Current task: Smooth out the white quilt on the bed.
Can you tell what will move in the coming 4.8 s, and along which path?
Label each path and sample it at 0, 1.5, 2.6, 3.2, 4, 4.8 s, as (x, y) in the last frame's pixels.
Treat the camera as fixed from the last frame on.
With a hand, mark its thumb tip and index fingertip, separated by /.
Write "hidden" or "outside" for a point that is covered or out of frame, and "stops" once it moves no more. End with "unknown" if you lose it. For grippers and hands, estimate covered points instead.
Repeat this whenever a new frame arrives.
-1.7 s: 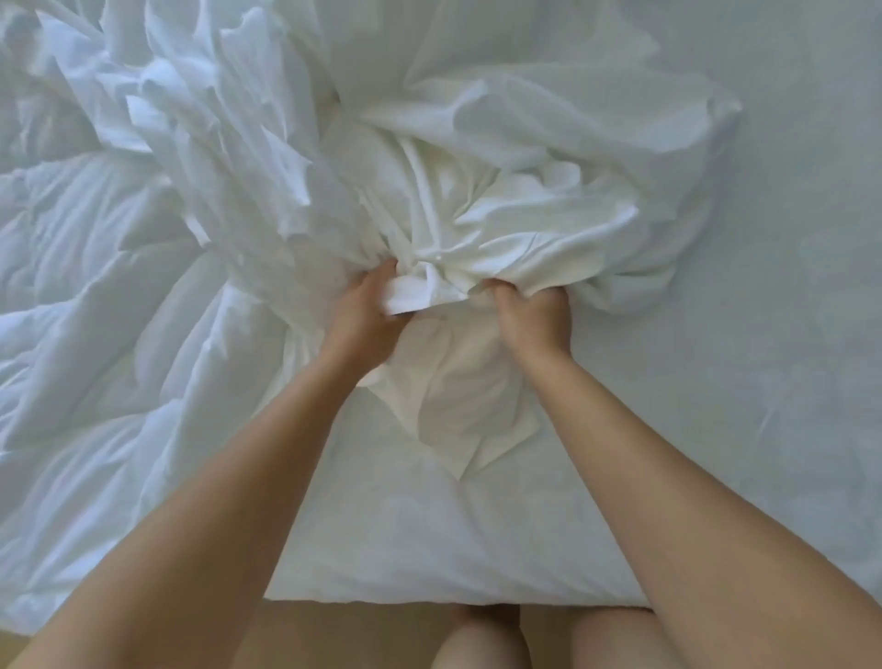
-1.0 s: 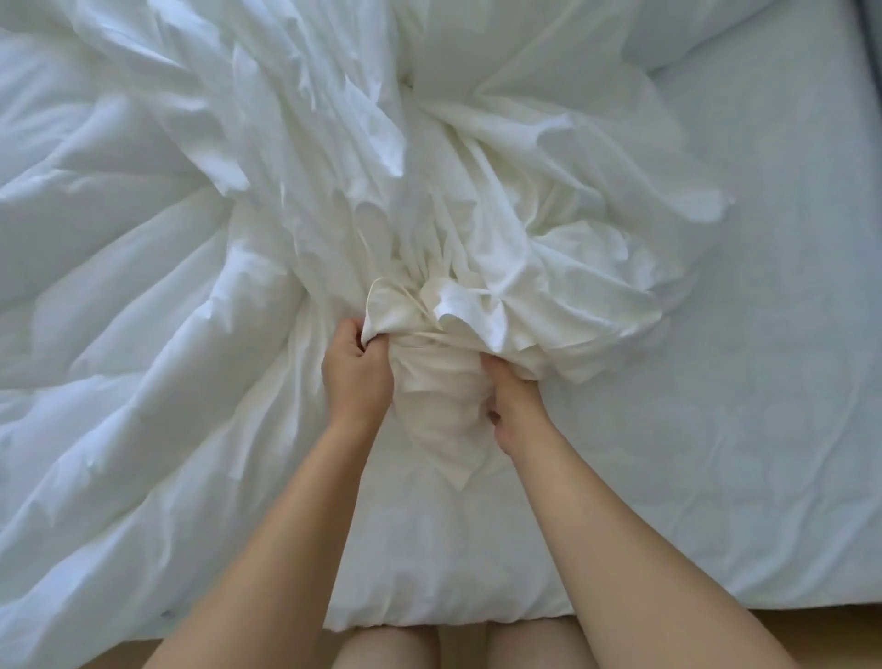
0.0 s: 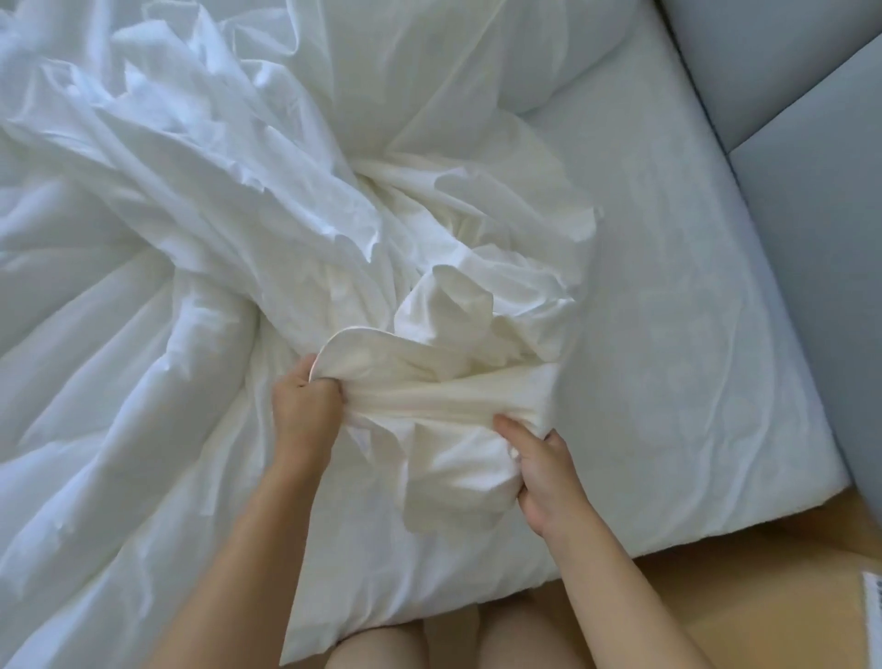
white duvet cover: (379, 234) (389, 206) (392, 207) (391, 207) (391, 232) (364, 192)
left hand: (332, 394)/(342, 387) (429, 410)/(429, 395) (439, 263)/(415, 253) (429, 228)/(406, 218) (425, 336)/(410, 257) (401, 264)/(375, 199)
right hand: (490, 417)/(492, 403) (513, 379)/(509, 382) (491, 294)/(492, 310) (497, 223)/(480, 240) (481, 289)/(490, 267) (439, 260)/(437, 255)

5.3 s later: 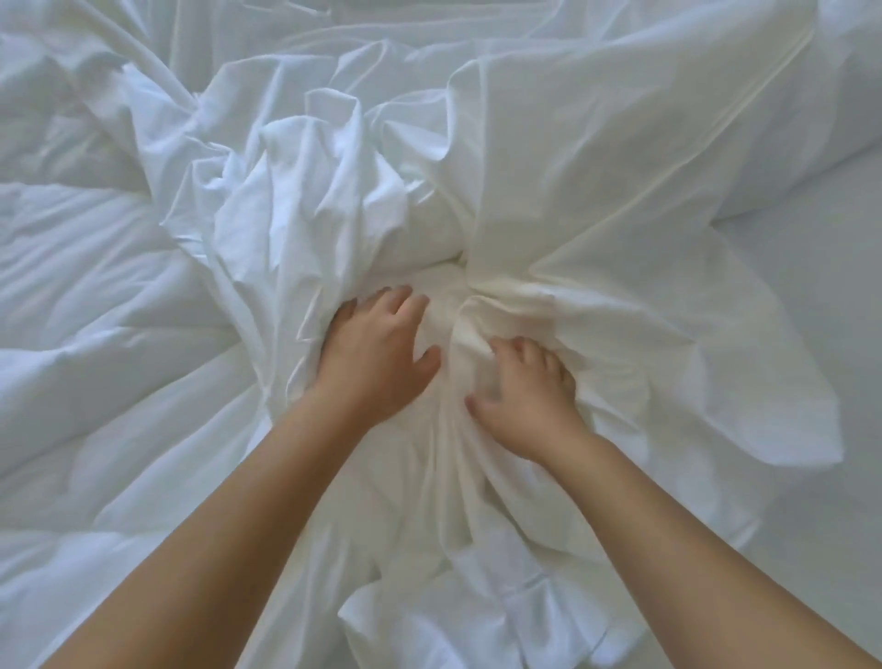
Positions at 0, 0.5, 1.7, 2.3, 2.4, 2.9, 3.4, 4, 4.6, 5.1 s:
white duvet cover: (482, 290) (401, 228) (450, 283) (538, 266) (534, 268) (504, 291) (480, 325) (488, 315) (509, 334) (529, 349)
left hand: (443, 338)/(418, 285) (353, 276)/(350, 257) (482, 299)/(442, 250) (517, 305)/(501, 290) (537, 315)/(514, 287) (441, 354)/(438, 317) (400, 392)/(401, 350) (491, 388)/(441, 290) (599, 420)/(598, 334) (602, 415)/(588, 410)
right hand: (470, 385)/(489, 331) (309, 360)/(374, 262) (578, 339)/(618, 301) (545, 331)/(556, 327) (542, 333)/(555, 328) (541, 388)/(587, 346) (500, 405)/(551, 332) (596, 394)/(601, 363) (653, 402)/(640, 389) (677, 446)/(661, 440)

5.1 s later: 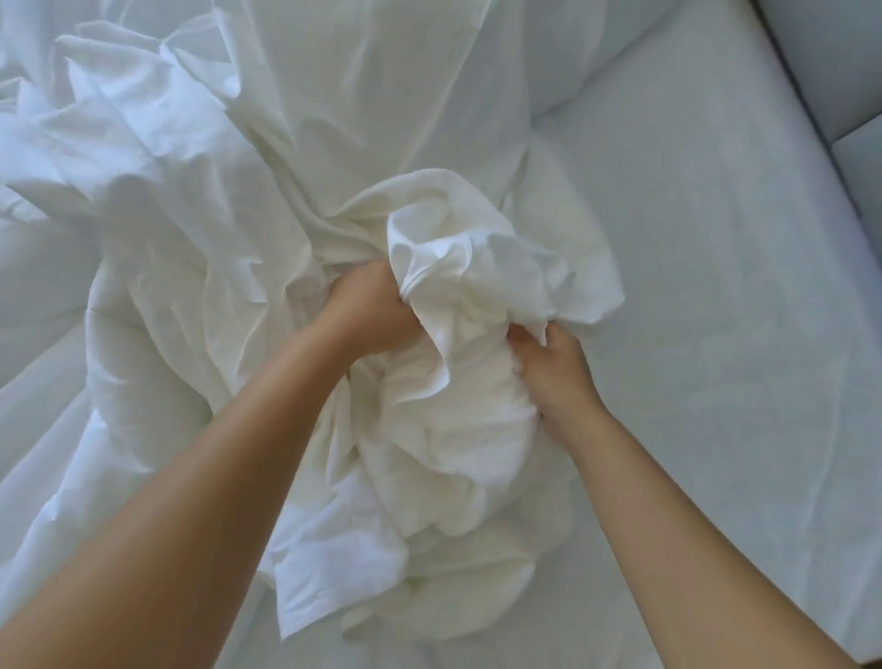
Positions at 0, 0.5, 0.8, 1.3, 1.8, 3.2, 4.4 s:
white duvet cover: (358, 262) (389, 282) (402, 283) (421, 286) (402, 301) (427, 291) (370, 287)
left hand: (436, 308)/(424, 306) (521, 408)/(468, 376) (524, 393)/(482, 335) (517, 399)/(507, 374) (546, 372)/(444, 365) (467, 397)/(472, 412) (361, 406)/(353, 420)
right hand: (508, 320)/(497, 319) (548, 382)/(535, 374) (617, 349)/(609, 339) (519, 419)/(537, 415) (581, 417)/(587, 425) (457, 370)/(445, 361) (442, 321)/(430, 311)

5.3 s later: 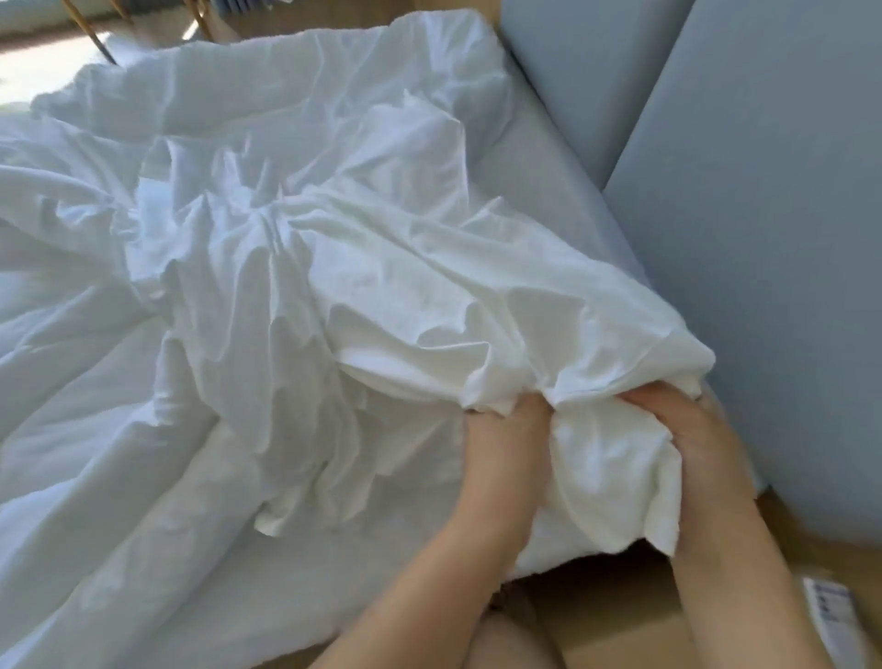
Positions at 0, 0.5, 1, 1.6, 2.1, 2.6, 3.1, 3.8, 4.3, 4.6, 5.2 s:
white duvet cover: (386, 276) (461, 321) (523, 355) (505, 350) (454, 324) (434, 262) (444, 247) (501, 207) (540, 312) (541, 352) (526, 402)
white padded quilt: (110, 448) (228, 492) (347, 522) (346, 561) stops
left hand: (548, 392)/(547, 362) (500, 397)/(510, 409) (709, 530)/(727, 540) (585, 398)/(584, 371) (521, 306)/(509, 309) (506, 243)/(482, 243) (532, 251)/(522, 253) (630, 230)/(630, 240) (663, 359)/(643, 326) (654, 451)/(656, 400) (670, 587)/(667, 525)
right hand: (604, 377)/(605, 375) (621, 454)/(618, 432) (853, 558)/(849, 541) (728, 464)/(734, 437) (552, 345)/(562, 355) (543, 267)/(568, 270) (595, 271)/(592, 278) (657, 251)/(666, 266) (679, 364)/(698, 362) (675, 508)/(700, 523) (729, 555)/(730, 568)

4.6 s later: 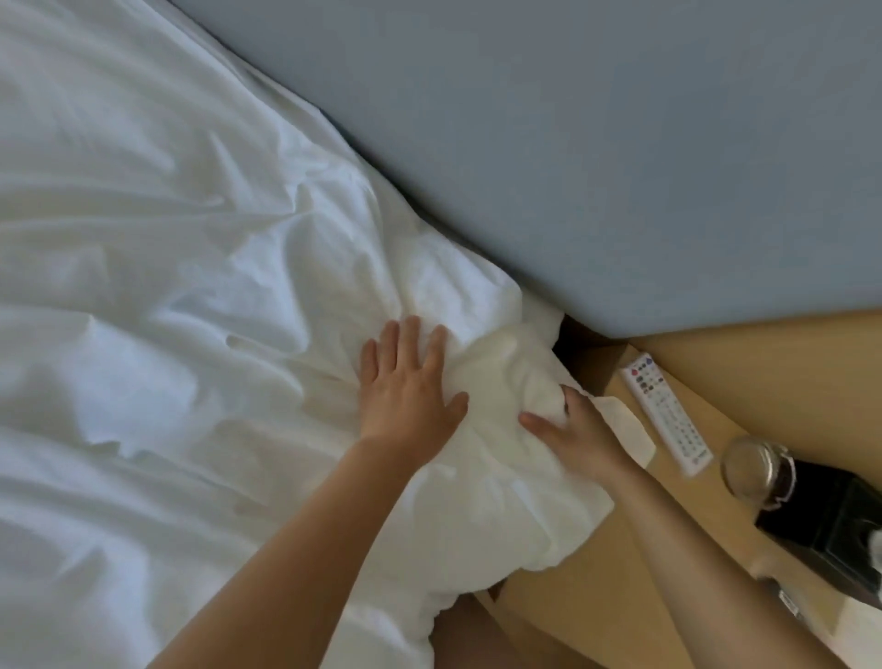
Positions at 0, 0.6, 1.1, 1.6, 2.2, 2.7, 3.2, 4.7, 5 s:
white duvet cover: (262, 345) (296, 415) (320, 481) (344, 492) (332, 507) (245, 621) outside outside outside
left hand: (464, 383)/(434, 315) (545, 492)/(514, 428) outside (403, 592)/(370, 573) (406, 576)/(361, 571) outside outside outside outside
right hand: (512, 415)/(537, 394) (569, 399)/(573, 404) (521, 540)/(543, 493) (480, 542)/(473, 560) (412, 509)/(382, 509) (469, 500)/(459, 487) outside outside outside

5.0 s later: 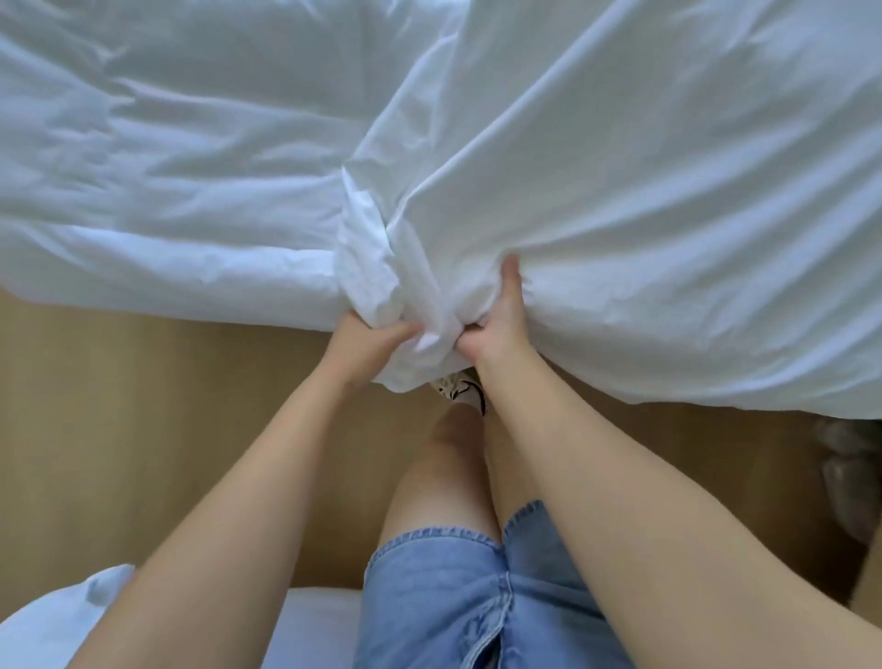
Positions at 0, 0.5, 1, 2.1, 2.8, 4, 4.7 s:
white duvet cover: (606, 207) (513, 133) (392, 113) outside outside (342, 99) (357, 176)
left hand: (423, 323)/(414, 303) (250, 235)/(260, 230) (112, 137)/(185, 195) outside outside (221, 288)/(230, 275) (256, 284)/(267, 276)
right hand: (499, 241)/(461, 271) (529, 213)/(531, 215) (413, 316)/(435, 311) outside outside (253, 305)/(230, 287) (303, 189)/(306, 197)

